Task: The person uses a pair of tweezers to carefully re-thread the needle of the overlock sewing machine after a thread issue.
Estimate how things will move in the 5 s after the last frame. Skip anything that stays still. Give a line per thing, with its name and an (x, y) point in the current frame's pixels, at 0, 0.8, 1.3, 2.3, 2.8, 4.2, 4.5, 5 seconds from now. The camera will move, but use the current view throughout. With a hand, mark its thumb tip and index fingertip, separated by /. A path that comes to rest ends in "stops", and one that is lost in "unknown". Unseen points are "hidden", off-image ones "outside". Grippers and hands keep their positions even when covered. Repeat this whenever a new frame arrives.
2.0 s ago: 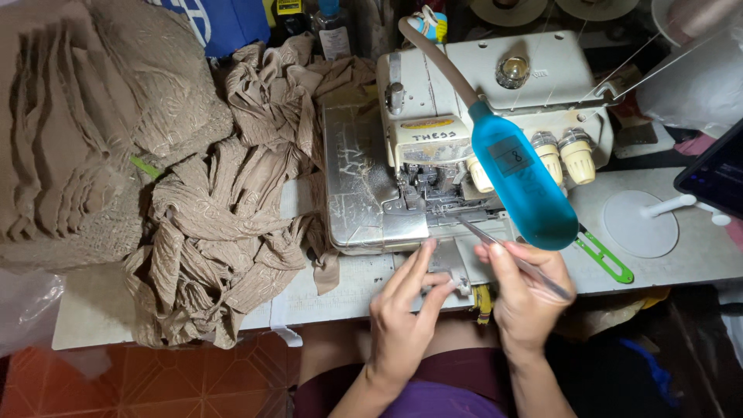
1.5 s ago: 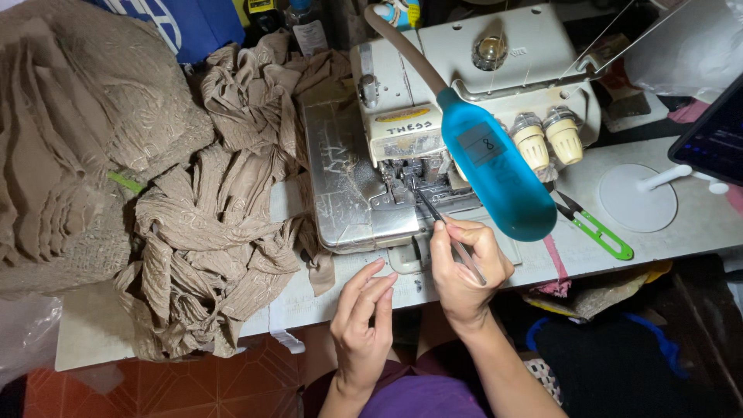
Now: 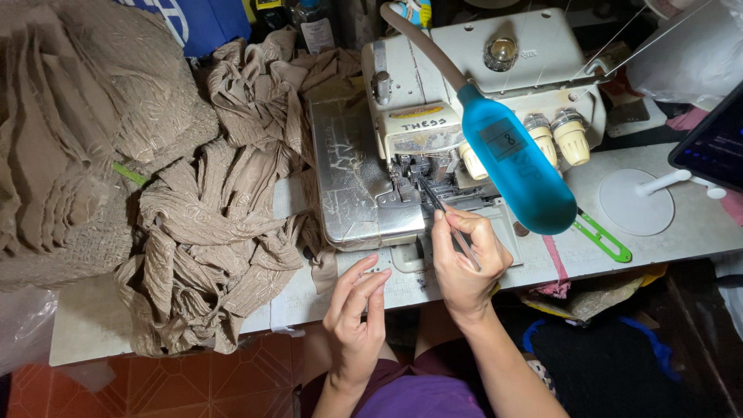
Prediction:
metal tweezers: (450, 226) (476, 236) (523, 266) (473, 240) (484, 245) (623, 147) (622, 112) (620, 108)
left hand: (378, 284)/(388, 273) (388, 278)/(396, 266) (436, 253)/(444, 247) (431, 263)/(435, 252) (424, 257)/(432, 240) (453, 287)/(470, 283) (467, 289)/(486, 283) (469, 277)/(476, 271)
right hand: (444, 211)/(449, 222) (457, 219)/(466, 222) (510, 264)/(527, 263) (452, 212)/(459, 223) (477, 228)/(481, 238) (615, 144)/(595, 137) (586, 134)/(587, 119) (603, 153)/(599, 141)

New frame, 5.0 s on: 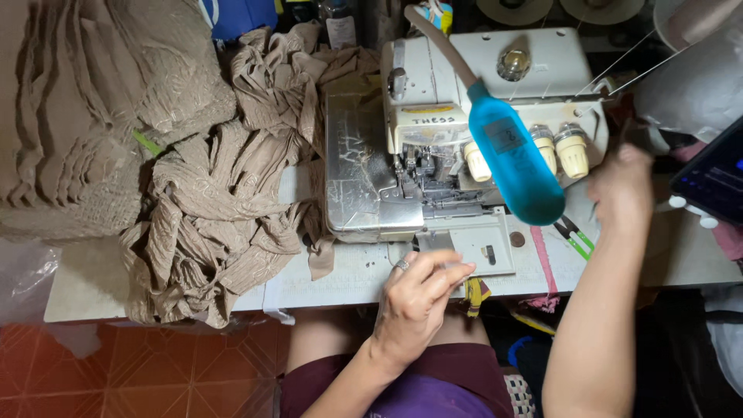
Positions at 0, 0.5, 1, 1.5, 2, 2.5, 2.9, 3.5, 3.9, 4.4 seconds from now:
metal tweezers: (625, 134) (586, 195) (532, 279) (534, 279) (519, 287) (520, 291) (499, 234) (482, 225) (490, 222) (492, 221)
left hand: (462, 275)/(470, 269) (447, 243)/(457, 232) (453, 243)/(465, 231) (450, 246)/(457, 227) (451, 247)/(457, 227) (452, 250)/(449, 214) (398, 271)/(395, 271) (371, 272)/(369, 275) stops
right hand: (604, 176)/(601, 163) (653, 177)/(624, 162) (513, 276)/(533, 260) (521, 280)/(542, 275) (504, 286)/(525, 284) (501, 278)/(510, 285) (470, 223)/(480, 224) (461, 215)/(466, 215) (462, 213)/(471, 213) (463, 210)/(471, 210)

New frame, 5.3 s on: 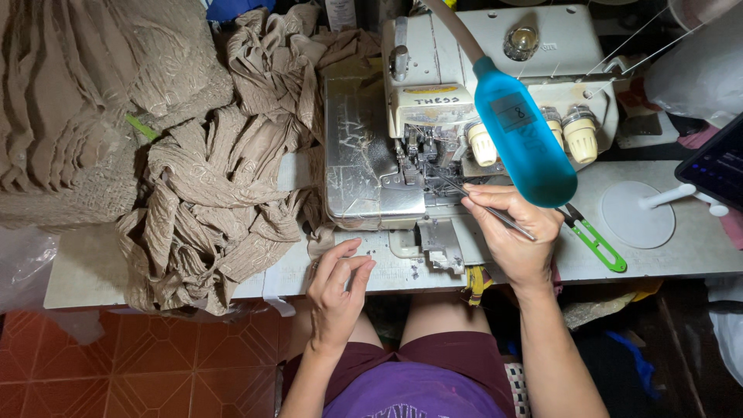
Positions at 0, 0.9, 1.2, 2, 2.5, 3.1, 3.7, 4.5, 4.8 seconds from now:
metal tweezers: (493, 211) (516, 245) (518, 248) (513, 258) (514, 239) (493, 199) (487, 196) stops
left hand: (369, 262)/(366, 261) (429, 219)/(432, 213) (420, 218)/(411, 226) (426, 217)/(415, 230) (386, 209)/(390, 195) (379, 202)/(372, 173) stops
right hand: (464, 198)/(472, 200) (490, 247)/(503, 246) (494, 253)/(511, 247) (484, 254)/(500, 257) (489, 238)/(502, 241) (475, 191)/(484, 189) (466, 190)/(475, 185) stops

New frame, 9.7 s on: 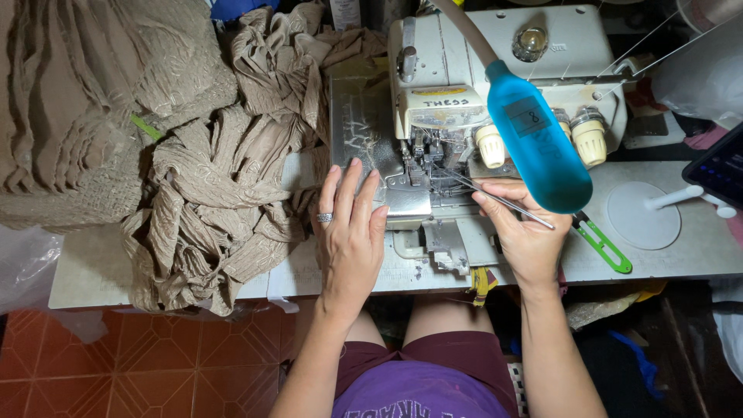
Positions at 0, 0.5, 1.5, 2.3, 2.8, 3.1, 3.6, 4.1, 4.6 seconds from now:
metal tweezers: (498, 199) (496, 197) (501, 198) (498, 200) (521, 250) (697, 195) (645, 109) (653, 164) (666, 257)
left hand: (386, 206)/(379, 176) (386, 206)/(379, 176) (386, 207)/(378, 176) (387, 207)/(379, 176) (451, 245)/(452, 248) (461, 286)/(470, 282) (481, 287)/(486, 289) (469, 276)/(478, 272) (473, 239)/(483, 241)
right hand: (479, 194)/(487, 188) (475, 194)/(485, 188) (477, 181)/(486, 186) (481, 188)/(488, 187) (505, 247)/(513, 243) (665, 187)/(626, 195) (599, 122)/(603, 115) (634, 105)/(610, 103) (722, 270)/(649, 207)

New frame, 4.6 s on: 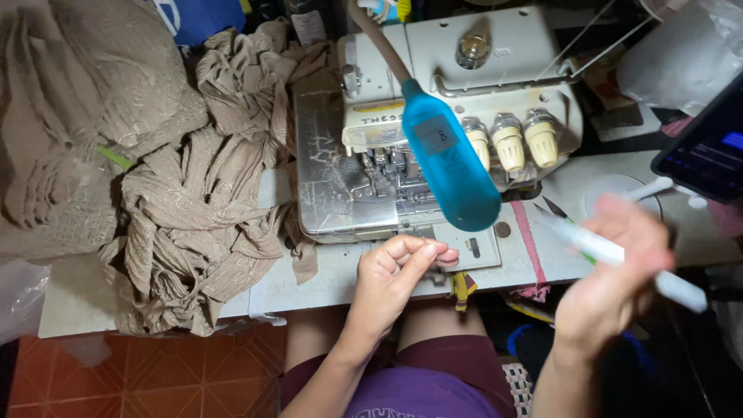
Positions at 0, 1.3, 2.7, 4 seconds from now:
metal tweezers: (621, 257) (546, 329) (481, 246) (487, 243)
left hand: (435, 247)/(447, 249) (446, 293)/(452, 284) (418, 244)/(430, 231) (427, 244)/(423, 249)
right hand: (666, 270)/(608, 205) (485, 317)/(472, 305) (439, 247)/(434, 254) (445, 243)/(442, 250)

